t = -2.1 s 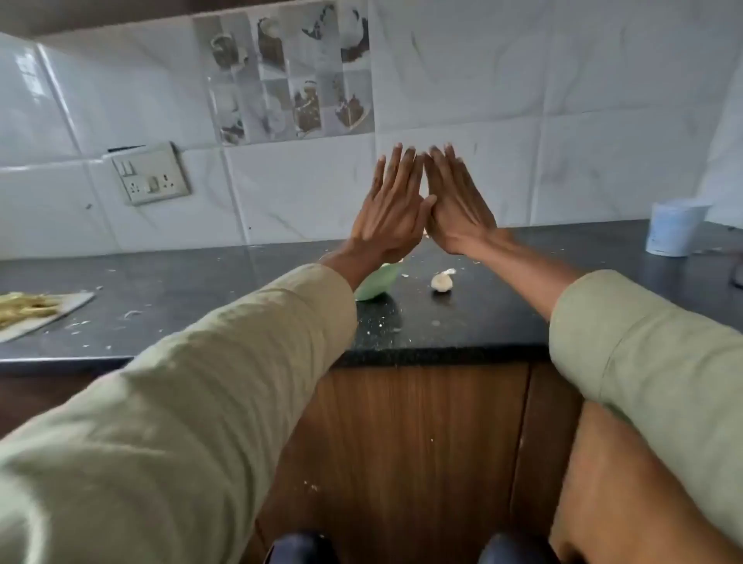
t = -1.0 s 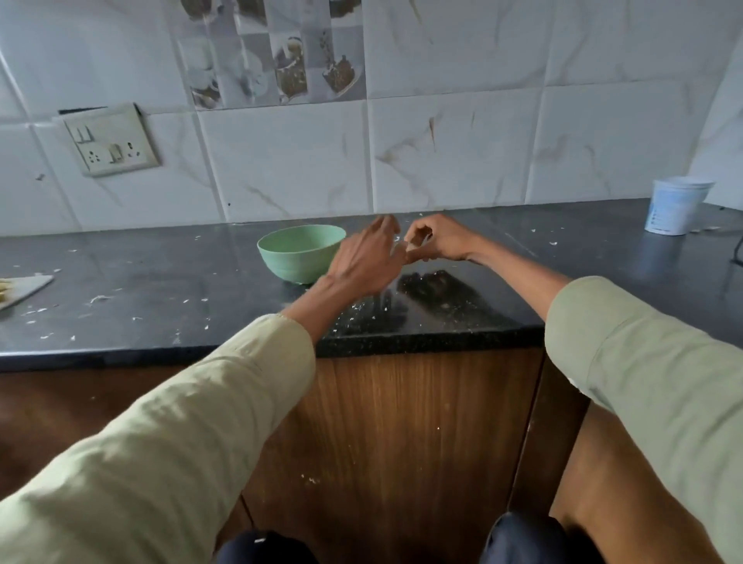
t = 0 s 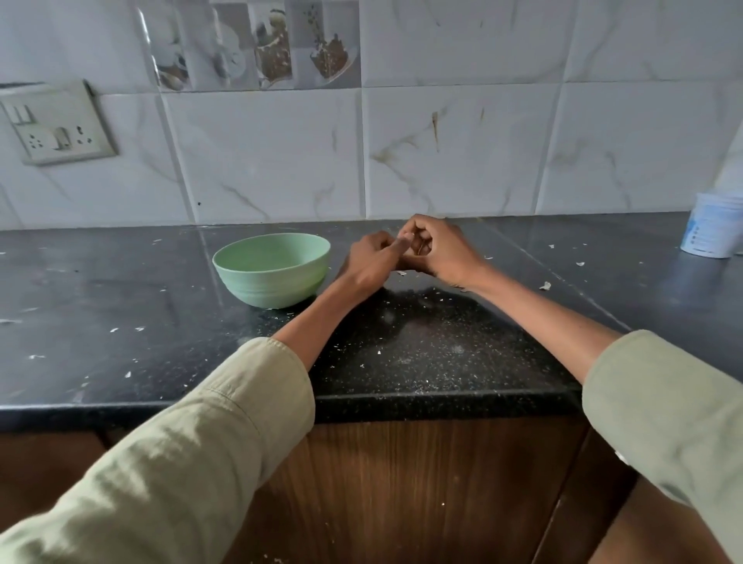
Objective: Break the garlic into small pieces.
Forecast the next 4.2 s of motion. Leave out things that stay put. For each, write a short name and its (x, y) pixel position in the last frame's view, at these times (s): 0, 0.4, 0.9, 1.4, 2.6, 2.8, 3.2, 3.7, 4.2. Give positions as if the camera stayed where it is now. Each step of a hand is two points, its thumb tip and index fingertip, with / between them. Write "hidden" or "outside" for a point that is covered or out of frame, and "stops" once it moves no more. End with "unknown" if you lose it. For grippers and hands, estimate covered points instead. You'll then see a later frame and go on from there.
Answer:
left hand: (406, 234)/(398, 257) (401, 232)/(398, 260) (386, 241)/(387, 268) (382, 235)/(397, 264) (379, 238)/(394, 255) (387, 232)/(399, 251) (393, 233)/(393, 245) (388, 229)/(395, 253) (387, 213)/(399, 250)
right hand: (387, 263)/(400, 247) (388, 260)/(406, 251) (393, 258)/(409, 255) (386, 254)/(398, 245) (396, 250)/(407, 240) (402, 260)/(411, 239) (404, 229)/(406, 252) (404, 229)/(404, 249) (404, 222)/(407, 249)

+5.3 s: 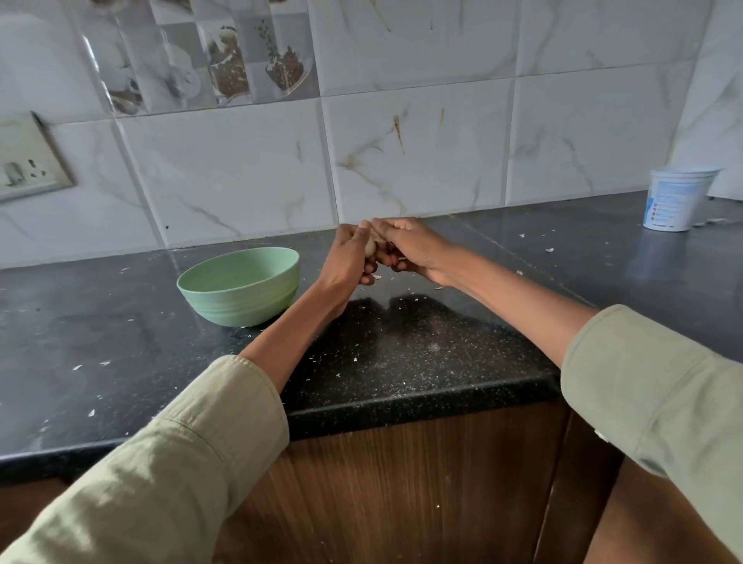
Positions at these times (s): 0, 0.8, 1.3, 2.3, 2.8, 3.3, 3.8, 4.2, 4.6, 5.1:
small white garlic bulb: (370, 247) (370, 262) (367, 265) (366, 253) (367, 254) (372, 251) (370, 248) (373, 242) (365, 240) hidden
left hand: (363, 222)/(373, 241) (360, 246)/(371, 253) (356, 251)/(372, 258) (350, 256)/(375, 252) (348, 244)/(368, 246) (372, 235)/(374, 249) (360, 231)/(370, 243) (367, 217)/(378, 251) (354, 214)/(355, 234) (345, 209)/(344, 227)
right hand: (373, 223)/(365, 241) (380, 242)/(396, 268) (378, 255)/(402, 271) (370, 251)/(379, 265) (367, 269)/(388, 280) (376, 262)/(390, 254) (379, 235)/(388, 241) (364, 249)/(378, 238) (362, 224)/(368, 235) (356, 216)/(363, 239)

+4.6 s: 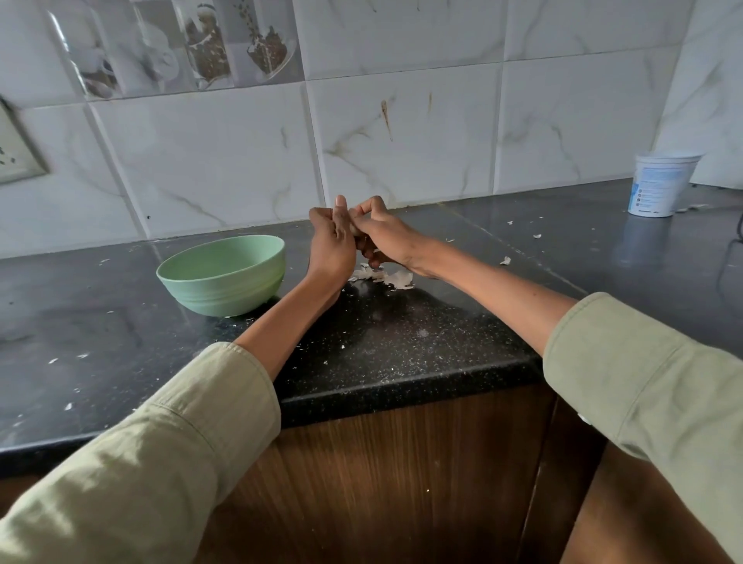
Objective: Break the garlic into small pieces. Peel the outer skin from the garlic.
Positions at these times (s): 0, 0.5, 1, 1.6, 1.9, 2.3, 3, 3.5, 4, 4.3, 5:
small white garlic bulb: (353, 227) hidden hidden (332, 216) (347, 215) (360, 217) (355, 235) (360, 233) (359, 220) (357, 218) (353, 222)
left hand: (341, 200)/(342, 220) (331, 195)/(331, 214) (327, 207)/(331, 207) (326, 198)/(335, 210) (329, 209)/(338, 202) (340, 211)/(350, 203) (340, 209)/(342, 228) (351, 207)/(358, 227) (346, 199)/(357, 220) (345, 200)/(348, 215) (343, 202)/(344, 221)
right hand: (349, 210)/(356, 222) (343, 202)/(351, 226) (346, 207)/(345, 226) (343, 206)/(342, 228) (352, 211)/(350, 226) (368, 215)/(367, 234) (357, 238)/(369, 261) (360, 210)/(364, 234) (358, 215)/(367, 231) (357, 212)/(360, 229) (355, 214)/(369, 244)

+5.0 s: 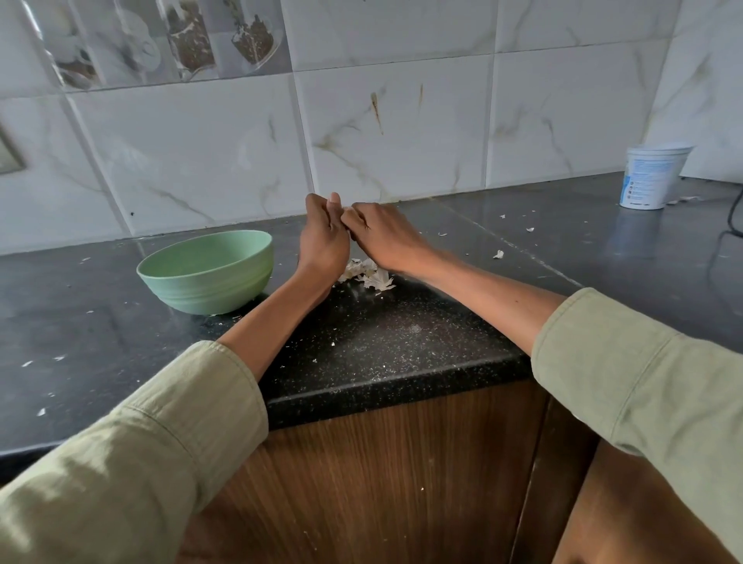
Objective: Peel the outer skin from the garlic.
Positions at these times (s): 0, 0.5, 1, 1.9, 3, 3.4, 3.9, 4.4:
left hand: (332, 195)/(334, 215) (334, 198)/(342, 221) (331, 209)/(337, 221) (323, 211)/(331, 219) (320, 212)/(337, 220) (334, 224)/(343, 224) (337, 205)/(341, 220) (331, 214)/(341, 219)
right hand: (345, 207)/(360, 239) (348, 198)/(362, 244) (352, 199)/(360, 241) (338, 200)/(323, 206) (348, 242)/(370, 251) (346, 214)/(367, 243) (347, 203)/(338, 224) (342, 207)/(339, 225)

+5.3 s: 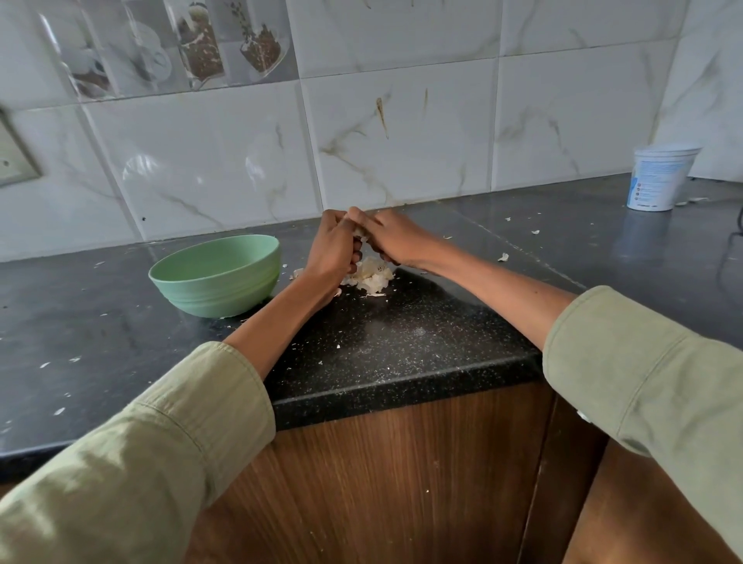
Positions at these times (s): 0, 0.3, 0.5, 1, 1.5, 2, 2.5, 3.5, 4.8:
left hand: (348, 222)/(354, 227) (349, 215)/(356, 228) (348, 214)/(357, 228) (351, 199)/(362, 217) (339, 198)/(359, 238) (341, 207)/(359, 238) (337, 209)/(350, 227) (352, 222)/(354, 233) (345, 223)/(354, 220)
right hand: (352, 211)/(366, 256) (355, 206)/(346, 223) (359, 204)/(359, 234) (361, 201)/(362, 241) (353, 203)/(338, 234) (353, 209)/(341, 229) (347, 203)/(347, 232) (359, 219)/(366, 228) (350, 225)/(361, 240)

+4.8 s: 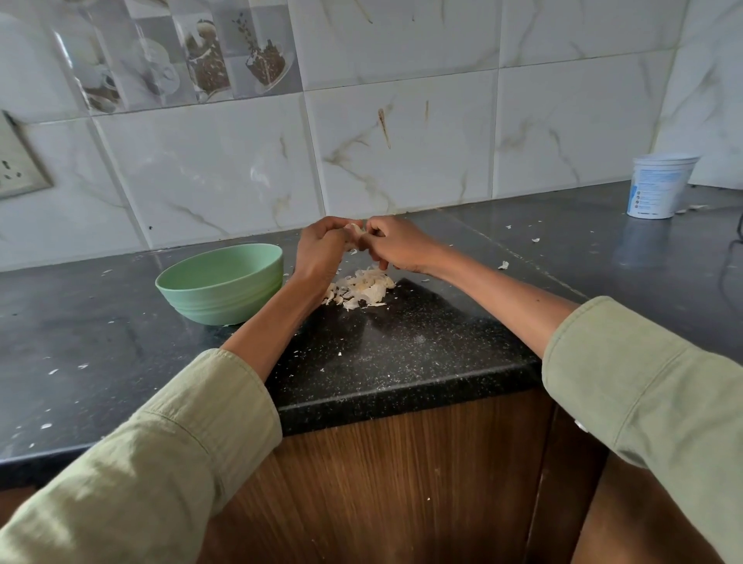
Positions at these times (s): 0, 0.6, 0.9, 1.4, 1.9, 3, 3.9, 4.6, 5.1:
left hand: (347, 232)/(356, 229) (344, 223)/(347, 229) (344, 219)/(346, 229) (341, 231)/(350, 227) (342, 219)/(346, 231) (344, 230)/(349, 239) (352, 232)/(355, 249) (349, 223)/(352, 252) (351, 219)/(353, 240)
right hand: (352, 234)/(363, 248) (350, 219)/(359, 251) (351, 213)/(344, 236) (363, 217)/(369, 246) (356, 229)/(377, 255) (352, 226)/(349, 250) (356, 238)/(362, 250) (355, 245)/(365, 256) (360, 235)/(367, 248)

